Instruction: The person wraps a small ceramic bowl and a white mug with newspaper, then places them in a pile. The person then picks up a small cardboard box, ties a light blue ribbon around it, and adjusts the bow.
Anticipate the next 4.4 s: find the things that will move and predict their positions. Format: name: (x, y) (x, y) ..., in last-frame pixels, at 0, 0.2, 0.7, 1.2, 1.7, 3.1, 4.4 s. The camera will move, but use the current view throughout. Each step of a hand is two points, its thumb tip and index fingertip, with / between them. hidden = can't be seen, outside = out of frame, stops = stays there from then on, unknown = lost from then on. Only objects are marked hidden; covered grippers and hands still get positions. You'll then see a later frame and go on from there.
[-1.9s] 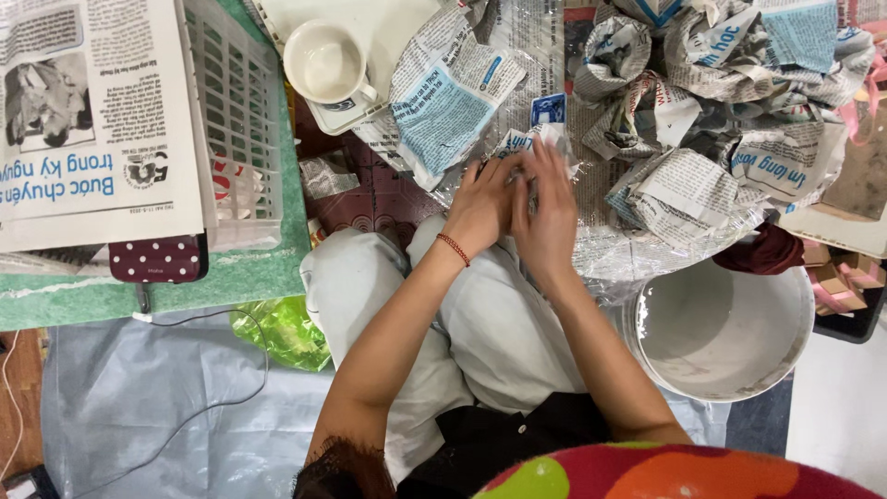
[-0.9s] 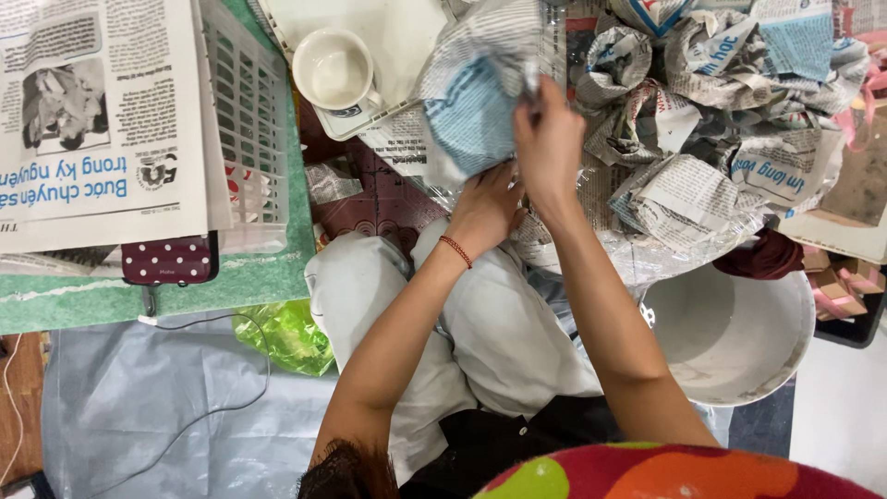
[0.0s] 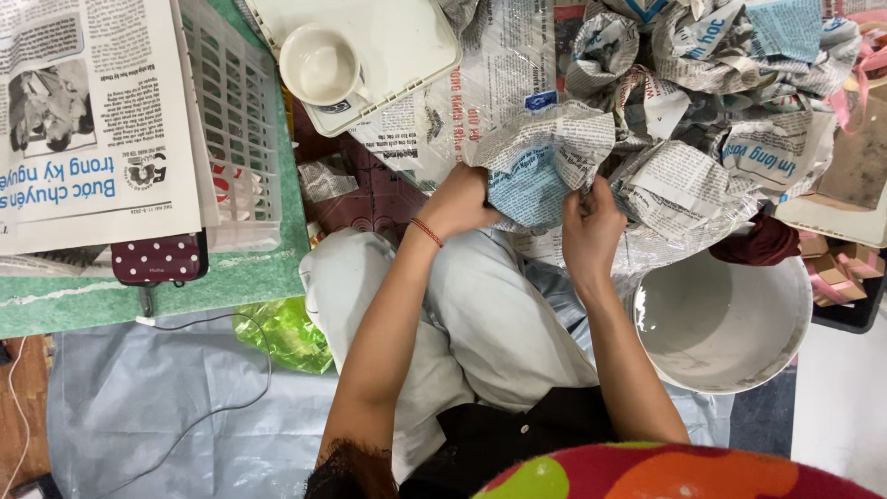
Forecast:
crumpled newspaper wrap with light blue panel: (541, 166) (537, 174) (524, 170) (543, 170) (538, 168) (515, 176) (494, 159)
left hand: (497, 211)/(493, 190) (503, 207)/(505, 155) (468, 154)/(476, 145) (498, 148)/(509, 152) (505, 166)/(498, 155) (492, 158)/(497, 135) (457, 140)/(456, 136)
right hand: (573, 194)/(578, 178) (569, 191)/(573, 179) (563, 190)/(566, 183) (567, 199)/(600, 160) (551, 195)/(607, 154) (540, 143)/(542, 123) (524, 184)/(538, 159)

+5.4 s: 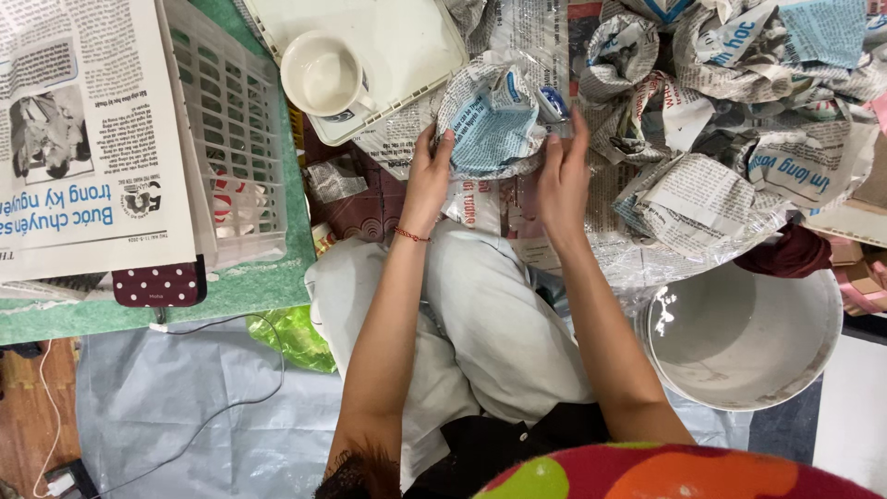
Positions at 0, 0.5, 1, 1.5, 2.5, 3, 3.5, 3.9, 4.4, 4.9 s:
crumpled newspaper wrap with light blue panel: (495, 116) (506, 95) (527, 51) (537, 35) stops
newspaper sheet with red and blue headlines: hidden hidden hidden hidden hidden outside outside (460, 40) (475, 129) (474, 131)
left hand: (449, 132)/(437, 122) (461, 115)/(454, 104) (483, 63)/(473, 58) (487, 120)/(456, 84) (305, 47)/(336, 3) (314, 26)/(319, 3) (363, 21)/outside (438, 103)/(427, 42) (430, 114)/(454, 96) (353, 127)/(366, 121)
right hand: (554, 144)/(573, 117) (553, 153)/(559, 145) (560, 151)/(562, 146) (549, 158)/(554, 151) outside outside unknown

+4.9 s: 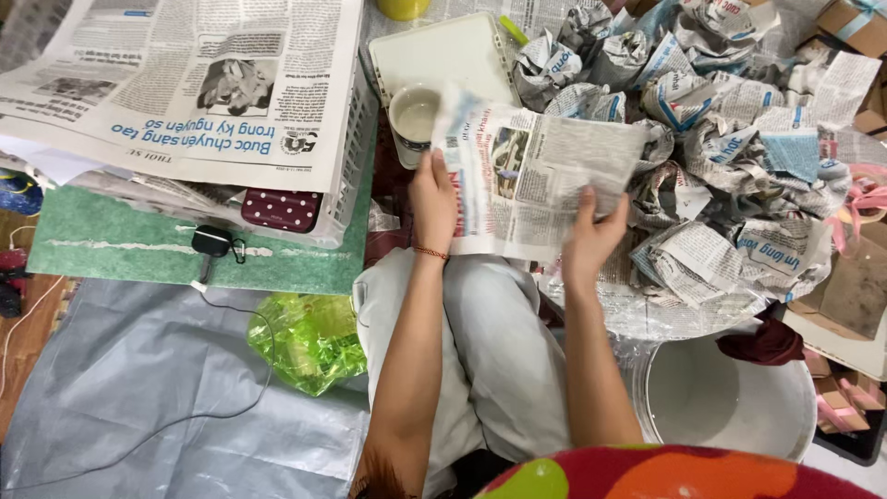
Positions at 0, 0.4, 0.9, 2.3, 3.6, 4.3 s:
white ceramic mug: (416, 118) (416, 118) (416, 118) (519, 203) (500, 220) (498, 220)
newspaper sheet with red and blue headlines: (534, 180) (506, 224) (484, 223) (498, 223) (533, 215) (533, 226)
left hand: (444, 158)/(449, 159) (439, 185)/(433, 180) (428, 191)/(420, 187) (433, 196)/(417, 186) (446, 217)/(430, 190) (476, 212)/(467, 191)
right hand: (584, 192)/(588, 187) (550, 227)/(570, 183) (443, 157)/(455, 150) (527, 234)/(513, 247) (513, 235)/(535, 226) (551, 231)/(579, 220)

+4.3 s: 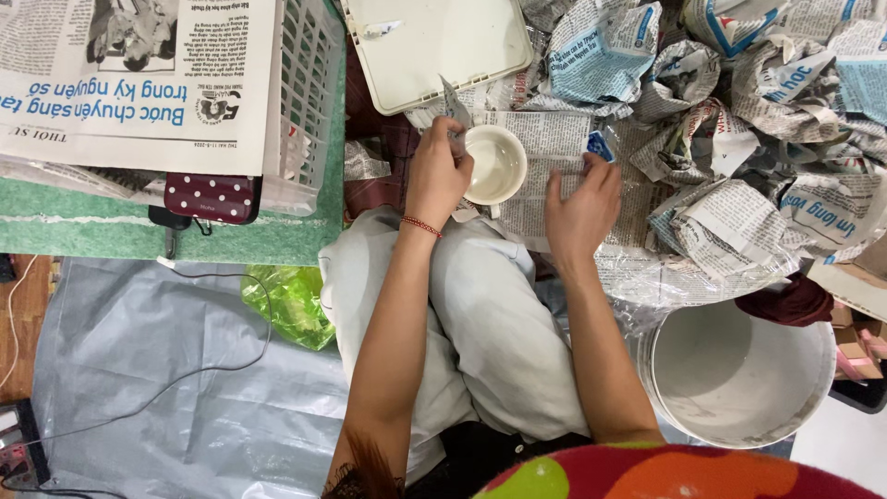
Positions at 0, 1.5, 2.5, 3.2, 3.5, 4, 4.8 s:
white ceramic mug: (492, 165) (511, 169) (568, 201) (579, 209) (583, 212) (589, 217) hidden
newspaper sheet with red and blue headlines: (534, 169) (517, 167) (559, 196) (556, 202) (565, 200) (575, 208) (574, 210)
left hand: (467, 155)/(456, 130) (485, 163)/(475, 139) (523, 161)/(517, 156) (564, 222)/(567, 204) (567, 239)/(567, 214) (562, 236)/(571, 208) (559, 234)/(578, 202)
right hand: (555, 174)/(588, 160) (547, 162)/(556, 150) (582, 205)/(585, 188) (577, 214)/(580, 199) (575, 242)/(581, 218) (608, 269)/(620, 246) (576, 246)/(584, 222)

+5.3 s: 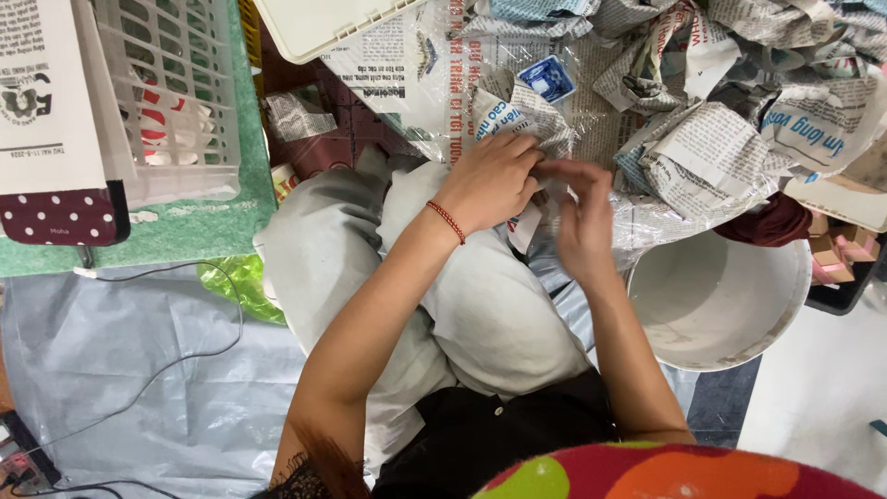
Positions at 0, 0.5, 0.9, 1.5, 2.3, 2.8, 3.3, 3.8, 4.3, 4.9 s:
newspaper sheet with red and blue headlines: (534, 150) (535, 150) (531, 149) (525, 141) (525, 144) (522, 146) (521, 145) (521, 133) outside outside
left hand: (532, 181)/(532, 161) (540, 174)/(538, 162) (548, 169)/(534, 168) (518, 189)/(530, 144) (506, 180)/(508, 155) (499, 153)/(495, 153) (493, 152)/(466, 104) (491, 134)/(488, 70) outside (552, 33)/outside
right hand: (563, 200)/(566, 171) (525, 228)/(522, 226) (547, 177)/(550, 165) (529, 170)/(539, 153) (551, 160)/(546, 131) (550, 159)/(544, 141) (550, 146)/(568, 126) (554, 138)/(561, 101) outside outside

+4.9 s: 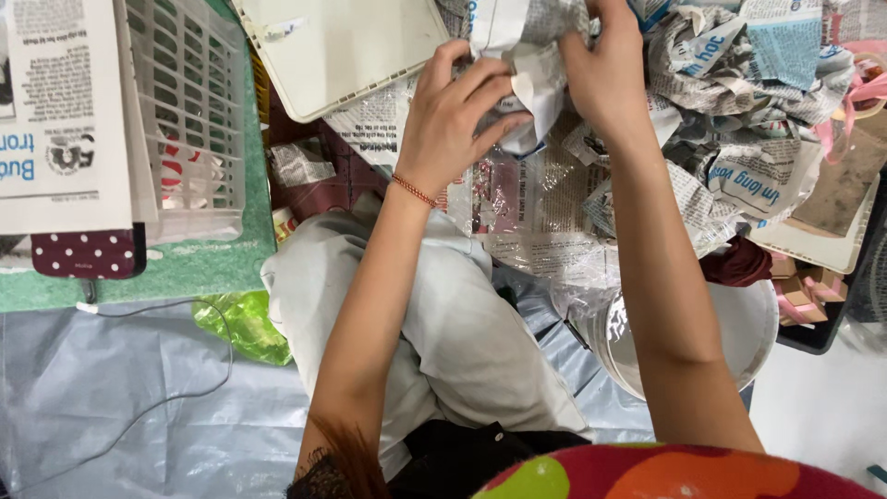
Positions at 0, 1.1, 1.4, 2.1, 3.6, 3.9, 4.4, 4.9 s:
white ceramic mug: (524, 87) (473, 187) (471, 186) (471, 193) (491, 199) stops
newspaper sheet with red and blue headlines: (529, 67) (481, 178) (476, 173) (483, 177) (488, 188) (496, 189) (498, 192) (503, 192)
left hand: (523, 121)/(505, 90) (463, 207)/(427, 143) (467, 209)/(420, 127) (429, 170)/(390, 117) (488, 203)/(482, 183) (487, 201)/(482, 185) (488, 206)/(483, 182) (497, 239)/(481, 178)
right hand: (575, 36)/outside (506, 191)/(507, 161) (496, 185)/(508, 154) (524, 217)/(504, 202) (498, 224)/(499, 197) (527, 229)/(549, 201) (520, 203)/(523, 196) (536, 189)/(541, 189)

